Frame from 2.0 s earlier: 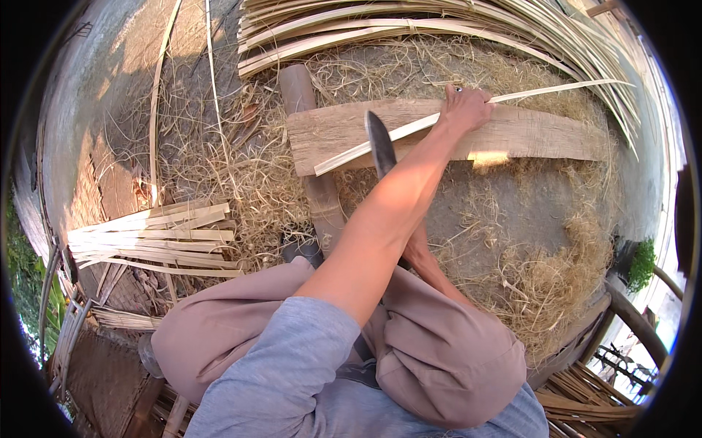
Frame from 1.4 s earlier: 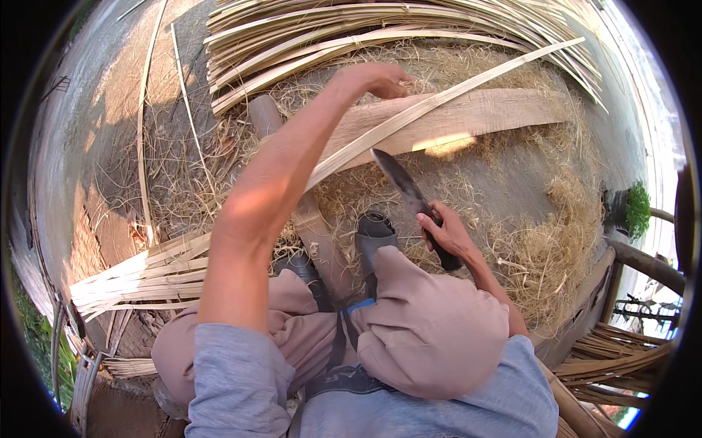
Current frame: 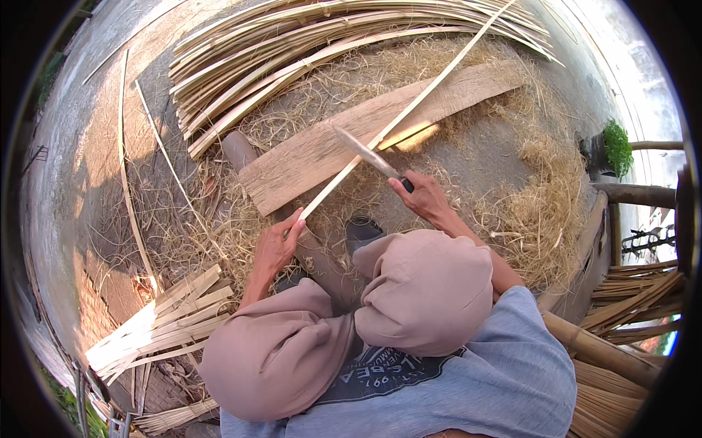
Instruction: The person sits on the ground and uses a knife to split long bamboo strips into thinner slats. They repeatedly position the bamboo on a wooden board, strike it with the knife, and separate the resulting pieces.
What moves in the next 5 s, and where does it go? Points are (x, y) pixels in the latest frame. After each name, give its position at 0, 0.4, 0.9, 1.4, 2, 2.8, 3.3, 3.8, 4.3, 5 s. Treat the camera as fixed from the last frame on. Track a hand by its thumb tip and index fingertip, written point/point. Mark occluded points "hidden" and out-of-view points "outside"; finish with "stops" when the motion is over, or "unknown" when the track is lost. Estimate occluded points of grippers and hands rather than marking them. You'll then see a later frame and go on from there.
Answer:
knife with black handle: (381, 164) (381, 157) (408, 134) (394, 127) (388, 141) (406, 127) (361, 163) (363, 184) (463, 117) (454, 107)
long bamboo strip: (378, 139) (365, 151) (346, 158) (346, 163) (342, 167) (336, 167) (333, 175) (335, 174) (326, 178) (327, 171)
left hand: (301, 221)/(299, 209) (275, 262)/(271, 246) (283, 243)/(272, 228) (298, 232)/(286, 237) (309, 228)/(295, 205) (264, 252)/(257, 234) (299, 224)/(290, 208) (284, 229)/(280, 217) (241, 275)/(239, 284) (285, 225)/(274, 234)
right hand: (389, 183)/(408, 185) (403, 163)/(422, 175) (406, 145)/(415, 162) (396, 146)/(410, 159) (386, 153)/(399, 169) (423, 141)/(439, 150) (369, 185)/(385, 195) (380, 198)/(397, 194) (459, 120)/(463, 143) (446, 117)/(455, 138)

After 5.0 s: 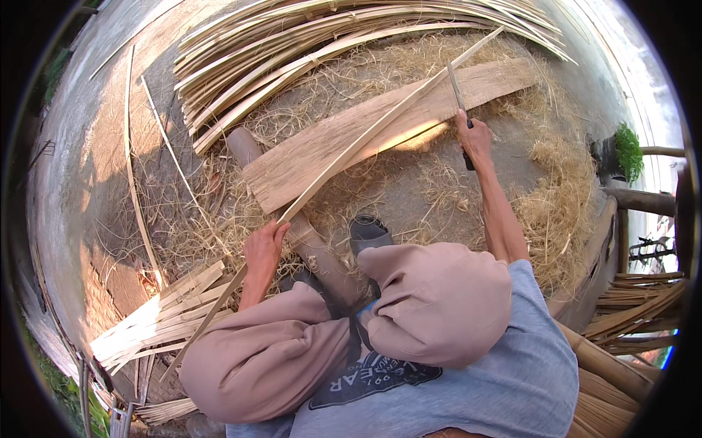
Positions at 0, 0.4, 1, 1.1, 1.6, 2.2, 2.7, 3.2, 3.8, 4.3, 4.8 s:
knife with black handle: (461, 106) (386, 138) (317, 227) (354, 191) (393, 145) (460, 130) (377, 173) (328, 215) (316, 224) (355, 189) (451, 122)
long bamboo strip: (330, 171) (322, 179) (319, 190) (320, 194) (325, 190) (326, 189) (331, 181) (323, 190) (312, 206) (323, 197) (314, 200)
left hand: (287, 225)/(276, 233) (282, 228)/(272, 237) (282, 236)/(277, 217) (294, 232)/(289, 214) (298, 236)/(290, 218) (297, 232)/(289, 216) (283, 248)/(276, 231) (301, 225)/(295, 216) (301, 223)/(302, 219) (307, 214)/(307, 204) (247, 288)/(241, 269)
right hand: (452, 116)/(461, 138) (395, 157)/(415, 169) (338, 239)/(358, 232) (372, 210)/(389, 205) (398, 159)/(413, 177) (453, 138)/(462, 159) (404, 169)/(426, 176) (355, 223)/(373, 220) (340, 238)/(358, 234) (382, 197)/(404, 196) (448, 131)/(458, 154)

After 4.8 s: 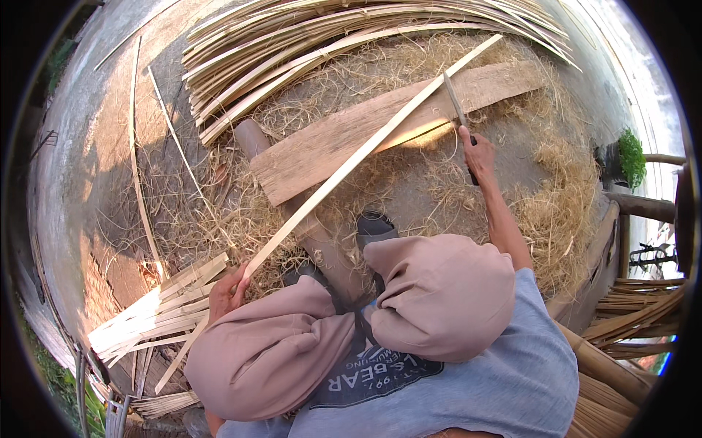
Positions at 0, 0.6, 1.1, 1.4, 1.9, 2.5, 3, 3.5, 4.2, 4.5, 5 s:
knife with black handle: (462, 119) (407, 139) (404, 139) (419, 126) (392, 148) (432, 125) (427, 123) (452, 136) (462, 119) (441, 116) (442, 115)
long bamboo strip: (322, 192) (325, 197) (316, 200) (312, 195) (310, 203) (297, 213) stops
left hand: (251, 279)/(245, 259) (308, 216)/(298, 237) (265, 252)/(262, 272) (287, 227)/(282, 245) (277, 234)/(270, 260) (234, 276)/(231, 299) (234, 281)/(230, 302) (237, 282)/(230, 305) (241, 273)/(235, 295) stops
right hand: (458, 128)/(468, 151) (412, 158)/(429, 176) (420, 147)/(434, 168) (419, 141)/(427, 161) (415, 148)/(432, 163) (439, 141)/(454, 157) (441, 142)/(456, 151) (457, 153)/(467, 166) (457, 132)/(470, 150) (452, 133)/(467, 145) (450, 132)/(464, 144)

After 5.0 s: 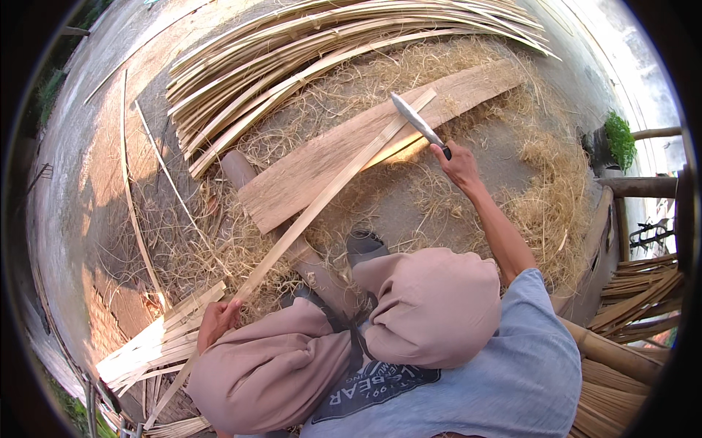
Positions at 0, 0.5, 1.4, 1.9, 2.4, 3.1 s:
knife with black handle: (424, 129) (419, 135) (415, 139) (471, 122) (327, 223) (379, 158)
long bamboo strip: (290, 237) (294, 230) (299, 220) (291, 241) (303, 226) (291, 237)
left hand: (238, 301)/(237, 320) (282, 257)/(270, 242) (265, 262)/(264, 248) (227, 310)/(226, 297) (276, 265)/(267, 264) (245, 302)/(237, 304)
right hand: (433, 146)/(449, 156) (421, 149)/(434, 162) (414, 157)/(430, 173) (463, 126)/(472, 148) (353, 225)/(372, 223) (405, 160)/(424, 166)

